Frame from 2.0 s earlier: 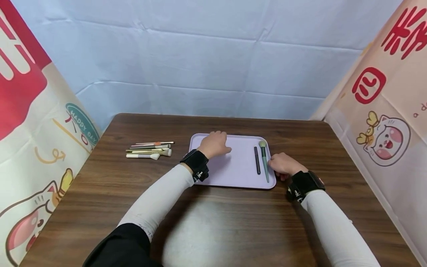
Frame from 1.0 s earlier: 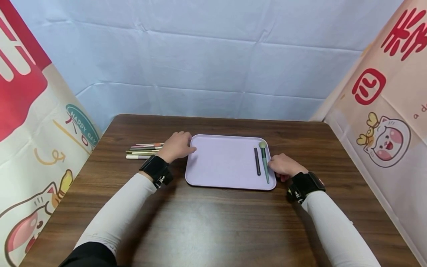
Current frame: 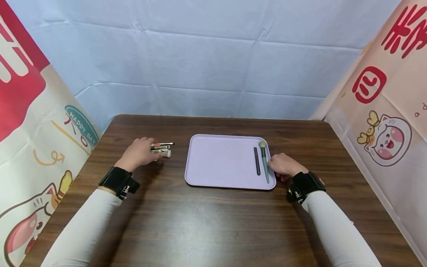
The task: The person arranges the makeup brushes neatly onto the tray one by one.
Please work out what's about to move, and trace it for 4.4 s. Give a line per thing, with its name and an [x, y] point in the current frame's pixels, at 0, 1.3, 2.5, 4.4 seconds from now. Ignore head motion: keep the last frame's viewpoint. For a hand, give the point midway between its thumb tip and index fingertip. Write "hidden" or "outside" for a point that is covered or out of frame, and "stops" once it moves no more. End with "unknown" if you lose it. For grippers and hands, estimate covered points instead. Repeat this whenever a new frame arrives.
short white makeup brush: hidden [146, 158] [146, 160] [173, 146]
left hand: [163, 149] [150, 160] [148, 161] [175, 150]

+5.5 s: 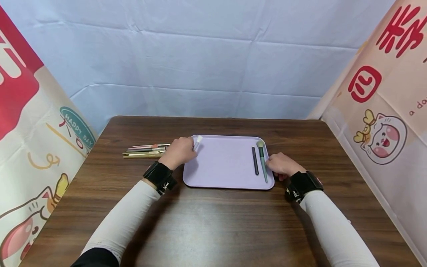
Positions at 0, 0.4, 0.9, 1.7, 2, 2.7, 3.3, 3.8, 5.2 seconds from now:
short white makeup brush: [196, 145] [202, 147] [211, 148] [224, 153] [228, 153] [237, 154] [242, 156] [246, 157] [249, 158]
left hand: [197, 151] [204, 153] [212, 155] [227, 159] [230, 160] [240, 161] [245, 161] [249, 162] [254, 163]

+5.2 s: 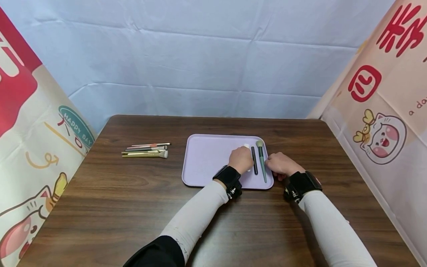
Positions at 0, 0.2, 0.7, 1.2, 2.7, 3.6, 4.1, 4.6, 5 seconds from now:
left hand: [253, 162] [253, 161] [253, 158] [247, 150] [204, 142] [176, 146] [165, 147] [159, 151] [156, 154]

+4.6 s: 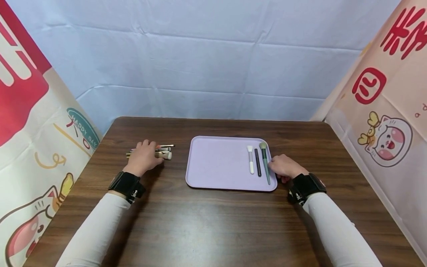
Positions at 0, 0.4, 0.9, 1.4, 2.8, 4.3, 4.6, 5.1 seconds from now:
gold-handled makeup brush: [156, 156] [156, 156] [156, 156] [153, 156] [152, 160] [165, 155] [168, 156] [176, 156]
left hand: [164, 152] [160, 155] [157, 157] [153, 157] [153, 161] [167, 156] [172, 157] [179, 156]

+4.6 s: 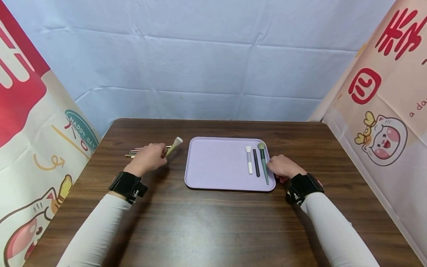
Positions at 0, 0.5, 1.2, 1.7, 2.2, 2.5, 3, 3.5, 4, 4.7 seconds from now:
gold-handled makeup brush: [166, 154] [174, 154] [185, 154] [193, 154] [202, 153] [206, 154] [212, 154] [217, 156] [223, 157] [232, 158]
left hand: [170, 157] [177, 157] [190, 155] [197, 156] [205, 156] [208, 157] [215, 157] [220, 158] [227, 158] [237, 159]

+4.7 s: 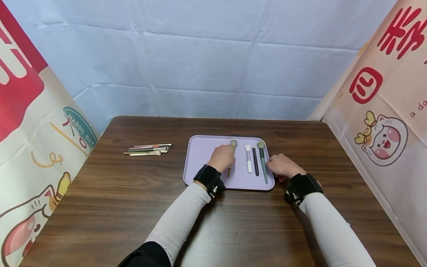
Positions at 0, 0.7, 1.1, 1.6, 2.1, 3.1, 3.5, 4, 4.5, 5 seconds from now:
gold-handled makeup brush: [232, 157] [238, 158] stops
left hand: [236, 158] [243, 158] [243, 160] [245, 160] [245, 160] [245, 158] [243, 154] [236, 152] [224, 147] [212, 145]

